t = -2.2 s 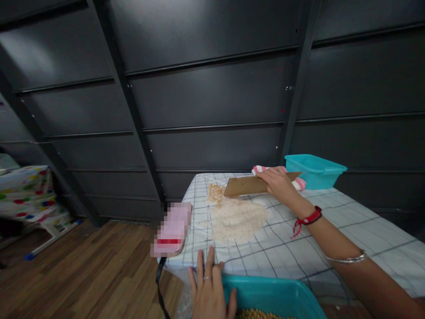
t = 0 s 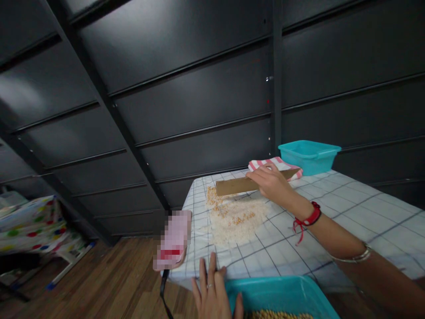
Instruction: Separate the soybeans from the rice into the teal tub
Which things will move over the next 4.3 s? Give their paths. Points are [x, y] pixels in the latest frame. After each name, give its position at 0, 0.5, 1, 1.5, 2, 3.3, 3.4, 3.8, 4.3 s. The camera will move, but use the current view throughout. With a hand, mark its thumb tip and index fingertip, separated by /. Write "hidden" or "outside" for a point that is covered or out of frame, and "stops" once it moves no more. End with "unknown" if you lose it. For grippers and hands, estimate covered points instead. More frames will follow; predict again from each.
brown cardboard piece: [252, 183] [248, 193] [235, 197] [241, 193] [236, 199] [214, 197] [206, 206] [201, 214] [197, 216]
loose yellow soybeans: [242, 217] [236, 219] [236, 218] [229, 221] [226, 222] [208, 227] [208, 228] [206, 231] [204, 233]
left hand: [227, 292]/[223, 272] [224, 296]/[220, 275] [226, 295]/[221, 274] [221, 295]/[218, 274] [218, 294]/[216, 274] [207, 304]/[207, 280] [207, 304]/[207, 280] [202, 305]/[204, 280] [202, 305]/[204, 281]
right hand: [260, 180]/[245, 179] [258, 183]/[245, 185] [242, 194]/[230, 196] [257, 185]/[241, 188] [250, 191]/[236, 195] [227, 188]/[216, 192] [221, 194]/[209, 199] [217, 200]/[204, 209] [213, 203]/[200, 211]

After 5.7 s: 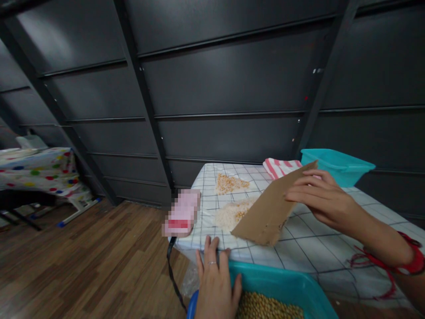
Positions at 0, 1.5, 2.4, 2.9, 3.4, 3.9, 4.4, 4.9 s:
brown cardboard piece: [274, 206] [288, 222] [290, 225] [296, 234] [300, 239] [314, 242] [283, 205] [290, 211]
loose yellow soybeans: [243, 214] [250, 213] [250, 213] [250, 213] [250, 213] [250, 213] [251, 214] [253, 225]
right hand: [304, 196]/[282, 200] [321, 218]/[297, 219] [322, 221]/[300, 225] [334, 231]/[307, 237] [341, 234]/[312, 242] [367, 239]/[336, 240] [307, 203]/[287, 200] [323, 208]/[301, 205]

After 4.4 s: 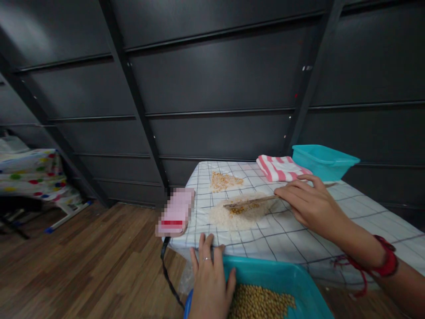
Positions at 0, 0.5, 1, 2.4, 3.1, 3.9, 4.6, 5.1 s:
brown cardboard piece: [271, 199] [277, 206] [273, 209] [293, 222] [299, 226] [310, 232] [321, 238] [311, 231]
loose yellow soybeans: [240, 210] [242, 220] [240, 225] [246, 239] stops
right hand: [293, 197]/[274, 195] [307, 201]/[287, 199] [304, 207]/[281, 207] [330, 220]/[303, 221] [338, 227]/[309, 227] unknown

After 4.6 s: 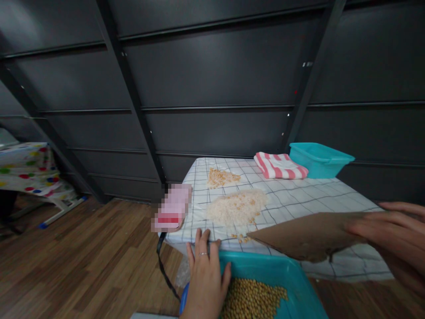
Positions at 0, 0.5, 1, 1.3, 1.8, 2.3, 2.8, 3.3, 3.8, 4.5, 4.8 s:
brown cardboard piece: [319, 235] [309, 227] [299, 233] [288, 227] [303, 219] [306, 216] [305, 216] [304, 216] [309, 215] [311, 214] [312, 220]
right hand: [373, 239]/[340, 231] [359, 233]/[327, 233] [337, 242]/[305, 240] [321, 237]/[293, 236] [341, 221]/[314, 219] [343, 219]/[316, 218] [343, 219]/[315, 218] [340, 218]/[316, 219] [349, 218]/[323, 215] [347, 217]/[322, 214] [349, 223]/[323, 221]

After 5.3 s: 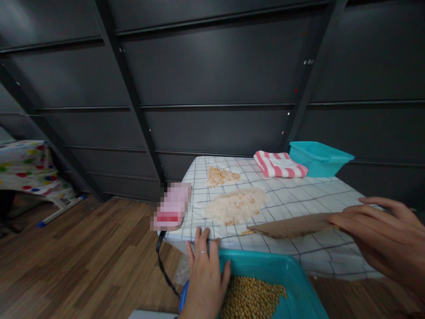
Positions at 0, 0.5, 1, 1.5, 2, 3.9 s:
brown cardboard piece: [315, 223] [316, 228] [308, 232] [312, 248] hidden [294, 225]
right hand: [360, 229]/[329, 226] [360, 232]/[329, 232] [350, 238]/[318, 238] [355, 261]/[320, 257] unknown

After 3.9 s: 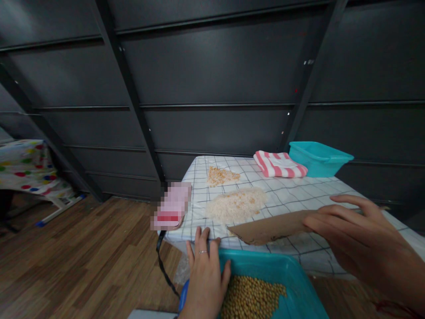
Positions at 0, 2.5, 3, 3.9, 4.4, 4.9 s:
brown cardboard piece: [296, 224] hidden [293, 225] [319, 244] [321, 216] [327, 205]

